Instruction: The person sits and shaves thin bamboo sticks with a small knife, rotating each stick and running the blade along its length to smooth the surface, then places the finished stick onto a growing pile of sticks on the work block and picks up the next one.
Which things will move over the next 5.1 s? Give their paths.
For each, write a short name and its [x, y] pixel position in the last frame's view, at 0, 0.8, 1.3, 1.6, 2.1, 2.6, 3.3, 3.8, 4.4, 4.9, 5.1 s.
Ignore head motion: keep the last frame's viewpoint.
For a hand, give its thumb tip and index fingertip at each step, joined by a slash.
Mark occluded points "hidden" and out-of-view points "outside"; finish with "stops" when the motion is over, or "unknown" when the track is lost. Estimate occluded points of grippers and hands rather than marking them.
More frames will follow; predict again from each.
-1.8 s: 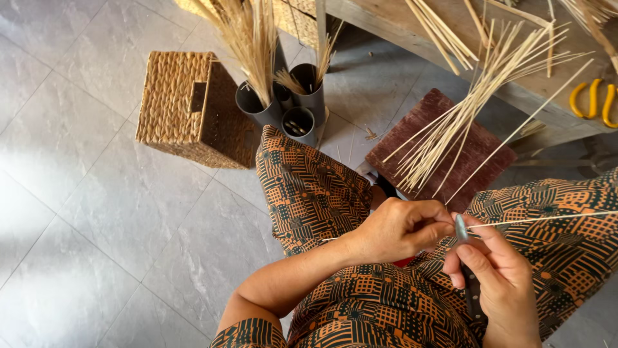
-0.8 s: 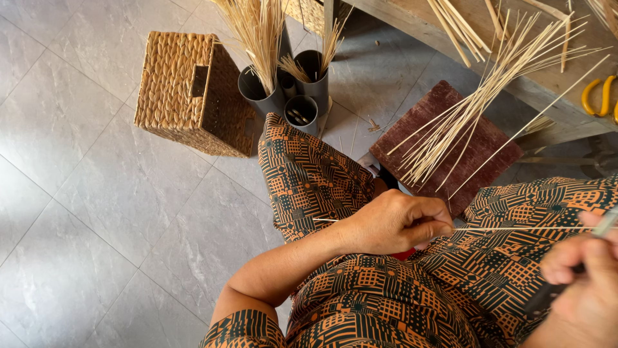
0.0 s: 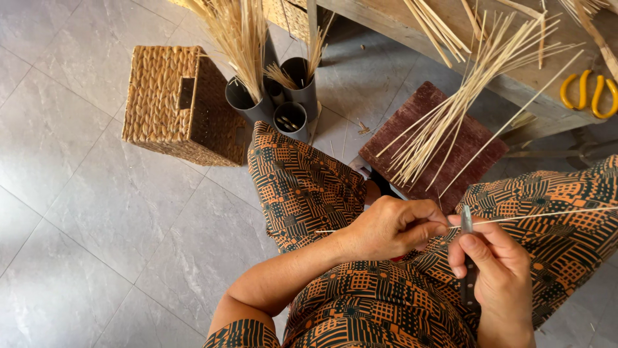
small knife with black handle: [467, 256] [424, 245] [476, 254] [429, 246] [454, 246] [509, 261] [518, 264] [472, 261] [428, 245] [480, 257] [530, 259]
thin bamboo stick: [473, 223] [545, 219] [516, 221] [534, 221] [508, 224] [487, 232] [471, 230] [473, 218] [446, 220] [426, 227] [424, 228]
left hand: [441, 229]/[442, 230] [407, 229]/[410, 230] [394, 232]/[393, 239] [398, 231]/[395, 238] [388, 232]/[385, 241] [375, 230]/[373, 238] [364, 224]/[363, 235] [369, 219]/[368, 226] [411, 227]/[415, 230] [399, 232]/[398, 237] [395, 230]/[393, 237]
right hand: [466, 236]/[454, 220] [423, 242]/[415, 220] [477, 233]/[460, 218] [430, 244]/[417, 224] [458, 237]/[439, 224] [519, 242]/[503, 221] [530, 247]/[514, 225] [483, 248]/[482, 213] [427, 243]/[421, 218] [483, 238]/[473, 216] [545, 240]/[541, 214]

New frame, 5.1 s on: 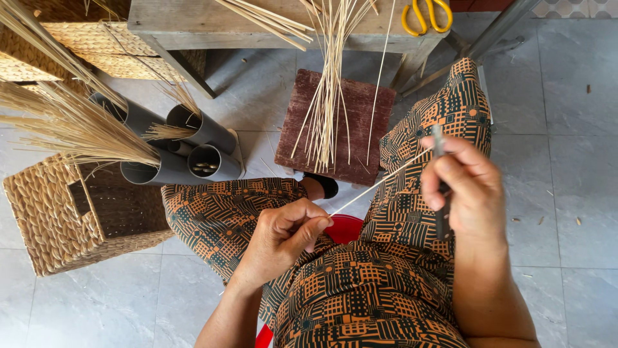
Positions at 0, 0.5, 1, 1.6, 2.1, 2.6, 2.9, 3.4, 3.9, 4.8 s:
small knife with black handle: [441, 183] [368, 210] [373, 207] [374, 205] [440, 181] [398, 203] [365, 199] [360, 201] [356, 203] [370, 201]
thin bamboo stick: [348, 204] [342, 208] [341, 209] [335, 213] [328, 220] [340, 193] [326, 180] [286, 135] [405, 112] [442, 134]
left hand: [325, 220]/[327, 227] [328, 220]/[331, 222] [331, 220]/[332, 225] [328, 222]/[328, 227] [320, 224]/[320, 231] [321, 205]/[317, 192] [324, 199]/[333, 185] [295, 178]/[307, 166] [328, 209]/[335, 197] [326, 219]/[332, 213]
right hand: [444, 161]/[430, 140] [366, 203]/[349, 197] [373, 200]/[357, 192] [371, 199]/[355, 194] [442, 155]/[425, 142] [391, 190]/[373, 170] [377, 213]/[368, 192] [368, 216]/[347, 198] [351, 202]/[337, 185] [366, 197]/[353, 189]

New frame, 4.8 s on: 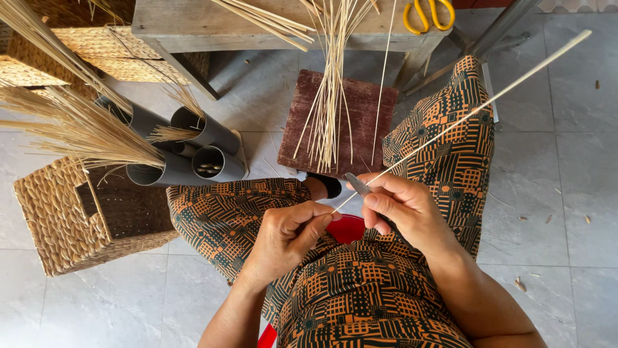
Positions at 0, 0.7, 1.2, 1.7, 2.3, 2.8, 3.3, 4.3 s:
small knife with black handle: [373, 201] [395, 201] [382, 199] [425, 189] [462, 178] [467, 174] [471, 172] [412, 188]
thin bamboo stick: [444, 132] [431, 147] [412, 155] [393, 175] [382, 188] [386, 189] [385, 193] [350, 189]
left hand: [328, 219]/[334, 214] [323, 224]/[330, 210] [331, 216]/[334, 214] [316, 227]/[319, 224] [302, 234]/[307, 231] [307, 237]/[310, 234] [313, 238]/[316, 234] [313, 222]/[310, 211]
right hand: [369, 197]/[356, 189] [385, 186]/[369, 179] [379, 188]/[363, 182] [421, 168]/[405, 156] [465, 154]/[454, 141] [472, 151]/[460, 137] [476, 147]/[463, 136] [403, 170]/[388, 153]

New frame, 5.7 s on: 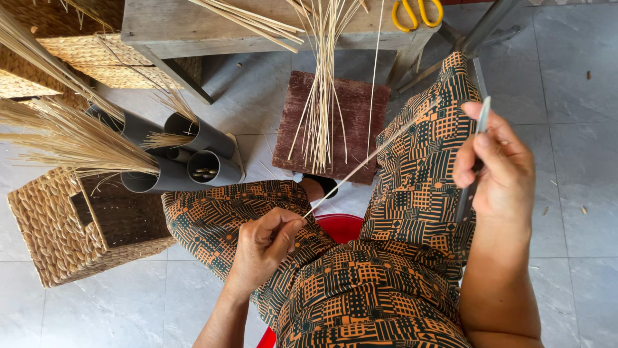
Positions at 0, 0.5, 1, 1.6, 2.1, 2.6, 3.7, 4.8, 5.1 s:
small knife with black handle: [473, 160] [358, 204] [417, 182] [436, 183] [406, 186] [444, 174] [371, 202] [366, 204] [380, 198]
thin bamboo stick: [352, 174] [380, 156] [373, 175] [352, 164] [356, 167] [352, 169] [356, 183] [345, 198] [338, 203]
left hand: [298, 223]/[301, 224] [315, 219]/[315, 222] [302, 228]/[305, 230] [294, 221]/[297, 224] [297, 223]/[300, 226] [297, 221]/[301, 222] [322, 215]/[321, 212] stops
right hand: [483, 135]/[470, 108] [353, 200]/[338, 195] [412, 160]/[394, 152] [437, 165]/[430, 123] [403, 166]/[400, 136] [452, 153]/[452, 117] [363, 192]/[346, 184] [364, 196]/[349, 192] [376, 194]/[362, 173]

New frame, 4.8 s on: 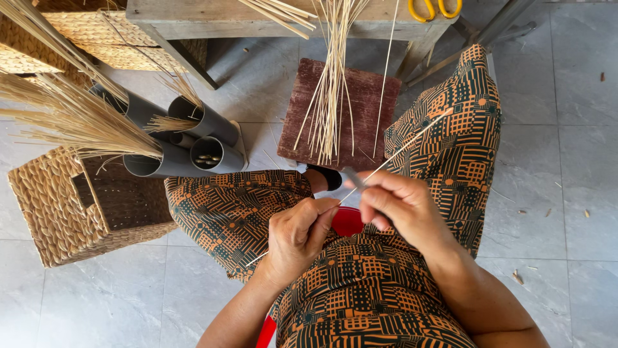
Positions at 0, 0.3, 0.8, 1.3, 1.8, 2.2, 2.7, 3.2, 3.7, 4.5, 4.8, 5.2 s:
small knife with black handle: [372, 198] [386, 193] [362, 205] [381, 196] [459, 159] [369, 199] [367, 188] [401, 66] [398, 84] [370, 119] [368, 120] [362, 116]
thin bamboo stick: [351, 191] [345, 195] [342, 200] [337, 204] [315, 195] [343, 191] [392, 107] [391, 61] [387, 61] [390, 48] stops
left hand: [333, 210]/[331, 206] [331, 210]/[327, 205] [336, 207]/[334, 204] [331, 210]/[328, 208] [308, 199]/[311, 198] [337, 199]/[335, 199] [335, 191]/[337, 193] [323, 192]/[323, 183] [317, 197]/[318, 191] [310, 193]/[312, 189] [309, 192]/[312, 188] [312, 177]/[312, 167]
right hand: [370, 190]/[355, 185] [383, 188]/[369, 166] [355, 200]/[344, 202] [376, 188]/[359, 173] [462, 135]/[447, 115] [349, 188]/[341, 186] [351, 171]/[341, 165] [387, 60]/[384, 63] [387, 79]/[394, 82] [347, 97]/[353, 100] [346, 97]/[351, 100] [344, 88]/[344, 87]

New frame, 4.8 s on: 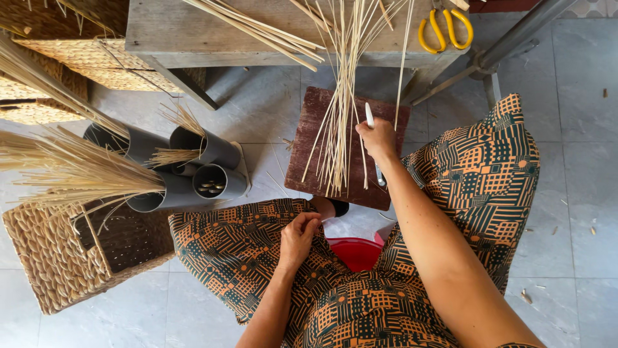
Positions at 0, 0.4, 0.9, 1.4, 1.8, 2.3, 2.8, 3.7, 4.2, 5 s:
small knife with black handle: [375, 143] [370, 141] [367, 141] [408, 136] [467, 160] [410, 156] [379, 205] [364, 209] [423, 195] [496, 192]
thin bamboo stick: [354, 102] [352, 104] [352, 110] [388, 111] [454, 115] [396, 93] [336, 113] [406, 148] [420, 174] [391, 147]
left hand: [316, 217]/[318, 213] [320, 204]/[319, 193] [355, 143]/[351, 112] [350, 140]/[341, 109] [348, 142]/[340, 109] [350, 141]/[344, 123] [326, 185]/[334, 176] [338, 235]/[344, 225] [331, 246]/[336, 244] [318, 237]/[327, 237]
right hand: [352, 120]/[356, 123] [351, 113]/[351, 111] [348, 109]/[350, 98] [391, 115]/[396, 87] [464, 147]/[461, 96] [389, 137]/[385, 130] [361, 181]/[345, 173] [365, 219]/[354, 197] [421, 191]/[410, 169] [502, 192]/[498, 156]

